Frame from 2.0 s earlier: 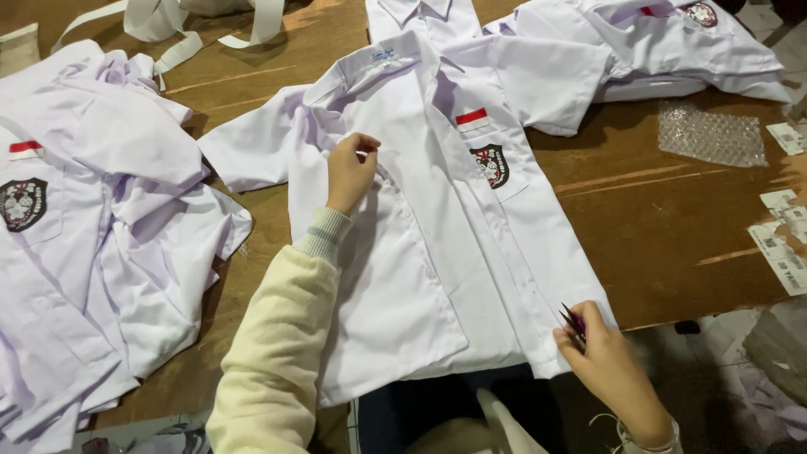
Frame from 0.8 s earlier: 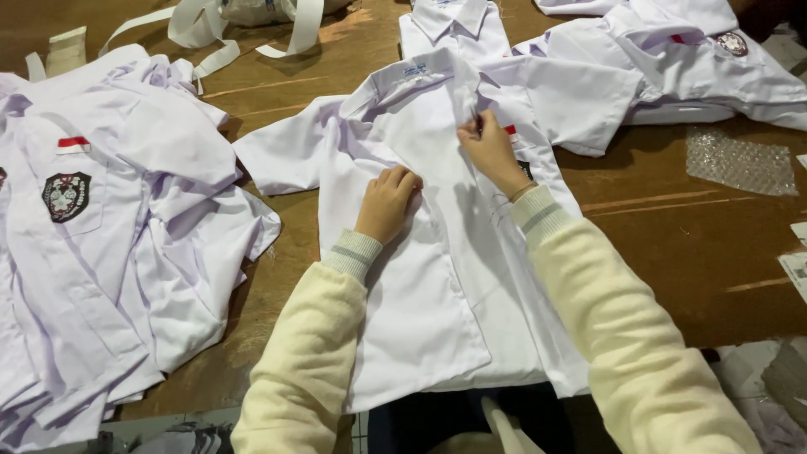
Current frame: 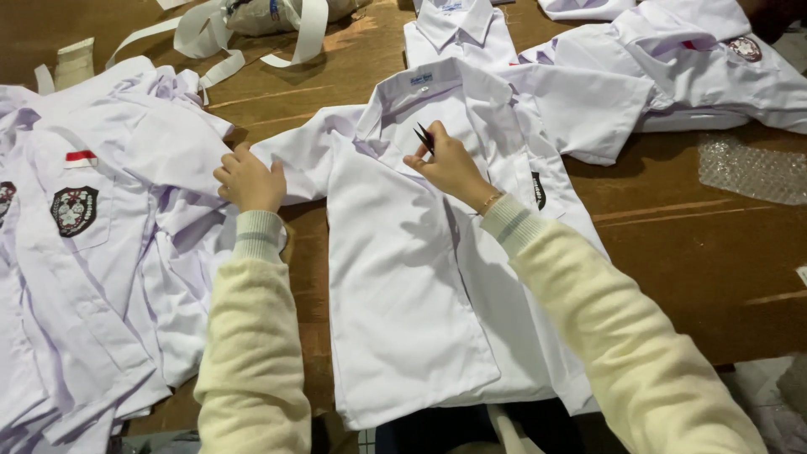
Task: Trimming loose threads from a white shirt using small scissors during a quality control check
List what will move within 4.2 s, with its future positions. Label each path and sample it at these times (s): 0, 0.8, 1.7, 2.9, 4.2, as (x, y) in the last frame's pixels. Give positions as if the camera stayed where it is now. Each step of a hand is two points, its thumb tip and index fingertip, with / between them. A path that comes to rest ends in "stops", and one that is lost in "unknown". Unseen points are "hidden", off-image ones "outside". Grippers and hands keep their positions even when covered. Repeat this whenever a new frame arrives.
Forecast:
small purple and black thread scissors: (427, 140) (464, 75) (458, 54) (485, 302) (501, 361)
left hand: (279, 166)/(248, 149) (240, 174)/(227, 169) (263, 192)/(210, 145) (367, 351)/(355, 333) (344, 412)/(337, 416)
right hand: (406, 159)/(423, 144) (444, 87)/(455, 81) (431, 59)/(449, 59) (479, 333)/(489, 309) (488, 378)/(501, 362)

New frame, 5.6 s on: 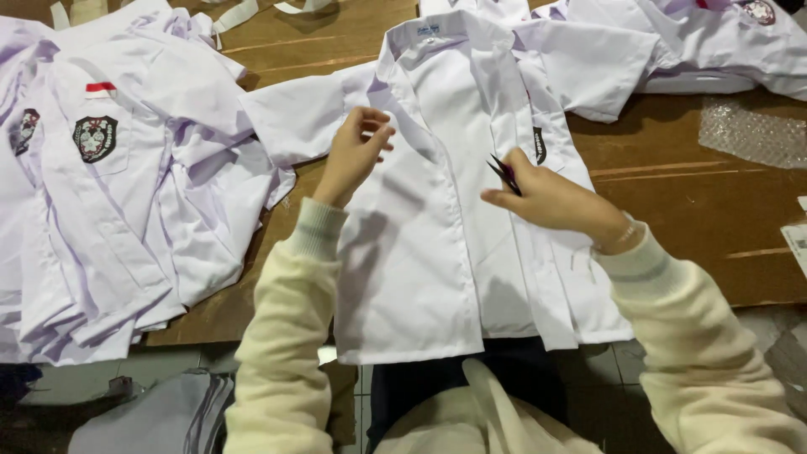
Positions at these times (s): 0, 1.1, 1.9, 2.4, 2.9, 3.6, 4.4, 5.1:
white short-sleeved shirt: (464, 183) (462, 188) (455, 185) (457, 184) (461, 180) (456, 172) (454, 170) (457, 181)
small purple and black thread scissors: (506, 174) (413, 81) (421, 124) (429, 205) (442, 288) (420, 336) (446, 328) (511, 196)
left hand: (389, 131)/(386, 121) (392, 94)/(368, 80) (378, 98)/(379, 88) (385, 104)/(369, 83) (387, 102)/(371, 79) (386, 104)/(371, 81) (384, 102)/(372, 80) (445, 224)/(446, 222)
right hand: (491, 199)/(509, 181) (394, 95)/(400, 78) (410, 148)/(422, 135) (439, 219)/(439, 205) (455, 291)/(456, 289) (448, 320)/(439, 332) (443, 330)/(446, 336) (490, 223)/(503, 211)

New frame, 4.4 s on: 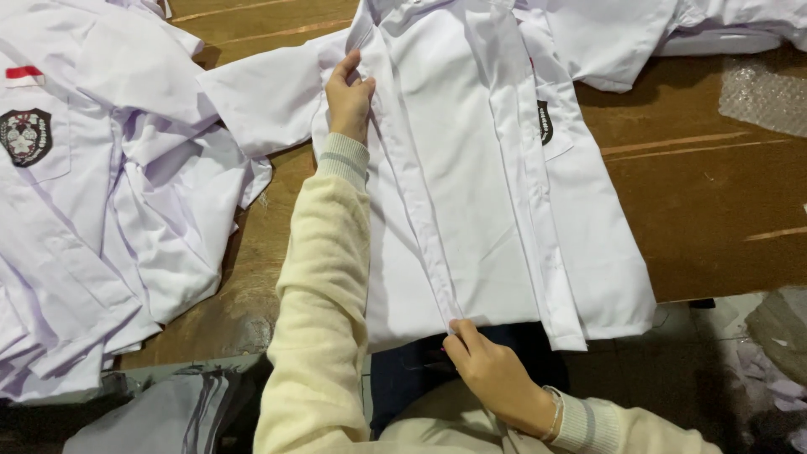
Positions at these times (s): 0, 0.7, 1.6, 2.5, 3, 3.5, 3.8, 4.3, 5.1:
small purple and black thread scissors: (456, 338) (527, 192) (474, 146) stops
left hand: (372, 78)/(356, 52) (449, 220)/(451, 218) (456, 235)/(452, 228) unknown
right hand: (453, 340)/(457, 348) (504, 224)/(518, 208) (451, 162)/(463, 156) (452, 167)/(469, 166) (451, 164)/(467, 163) (455, 163)/(463, 159) (455, 162)/(463, 158) (457, 164)/(465, 160) (456, 152)/(466, 159)

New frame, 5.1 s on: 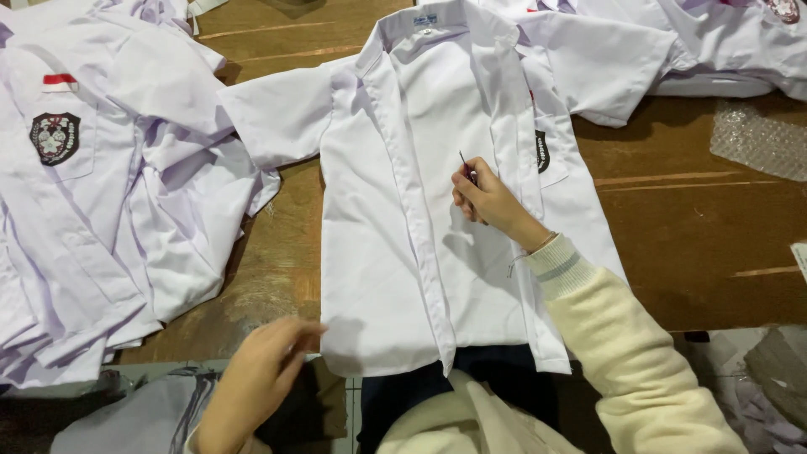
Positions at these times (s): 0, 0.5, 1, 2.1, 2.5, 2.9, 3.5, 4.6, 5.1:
small purple and black thread scissors: (469, 172) (455, 187) stops
left hand: (307, 346)/(318, 336) (415, 238)/(410, 227) (399, 139)/(377, 111) (403, 152)/(390, 97) (396, 141)/(390, 106) (392, 128)/(390, 102) (391, 136)/(387, 102) (417, 213)/(409, 187) (419, 239)/(419, 224)
right hand: (455, 174)/(464, 181) (442, 194)/(445, 182) stops

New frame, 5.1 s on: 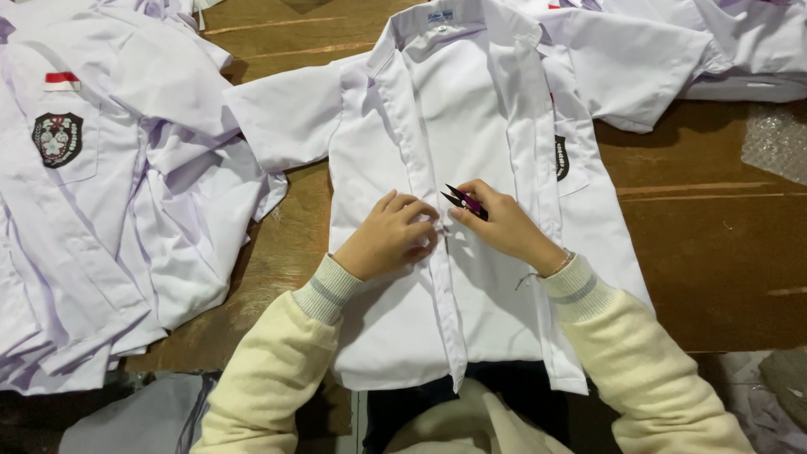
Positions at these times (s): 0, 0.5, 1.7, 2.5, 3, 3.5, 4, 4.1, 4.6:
small purple and black thread scissors: (467, 202) (466, 202) (463, 207) (461, 223) (451, 233) (449, 235) (450, 234) (458, 228) (475, 200)
left hand: (429, 251)/(430, 236) (433, 254)/(428, 247) (423, 248)/(421, 247) (419, 220)/(423, 207) (428, 219)/(426, 209) (430, 219)/(424, 210) (426, 218)/(423, 208) (415, 212)/(410, 203) (273, 424)/(284, 415)
right hand: (455, 212)/(458, 196) (455, 212)/(457, 196) (452, 219)/(452, 201) (450, 233)/(449, 214) (444, 248)/(441, 227) (440, 247)/(439, 231) (443, 247)/(440, 228) (448, 239)/(443, 218) (461, 204)/(462, 194)

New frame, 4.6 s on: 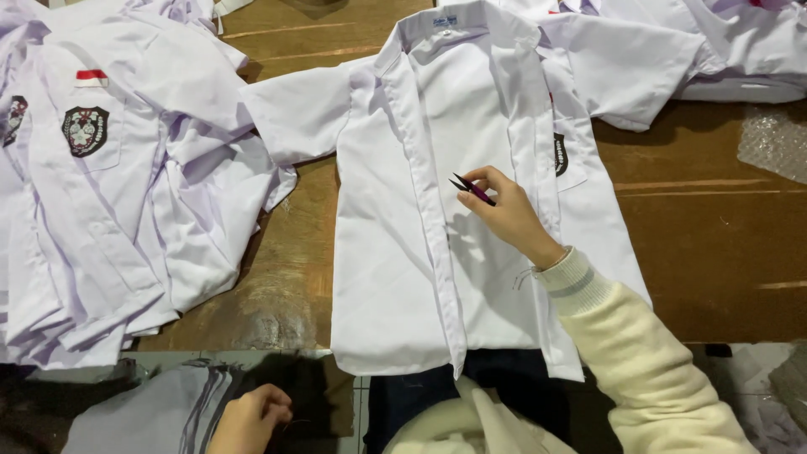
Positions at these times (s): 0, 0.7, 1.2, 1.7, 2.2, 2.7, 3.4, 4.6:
small purple and black thread scissors: (474, 190) (478, 186) (477, 187) (468, 320) (468, 348) (488, 350) (487, 357) (461, 77)
left hand: (276, 409)/(287, 402) (433, 333)/(427, 286) (441, 344)/(443, 328) (364, 245)/(364, 234) (395, 82)/(377, 82) (441, 91)/(450, 78) (453, 111)/(445, 86) (448, 115)/(441, 81)
right hand: (461, 193)/(462, 184) (465, 188)/(468, 178) (465, 191)/(468, 182) (445, 332)/(467, 317) (465, 355)/(467, 339) (482, 358)/(480, 334) (483, 369)/(484, 346) (451, 84)/(457, 72)

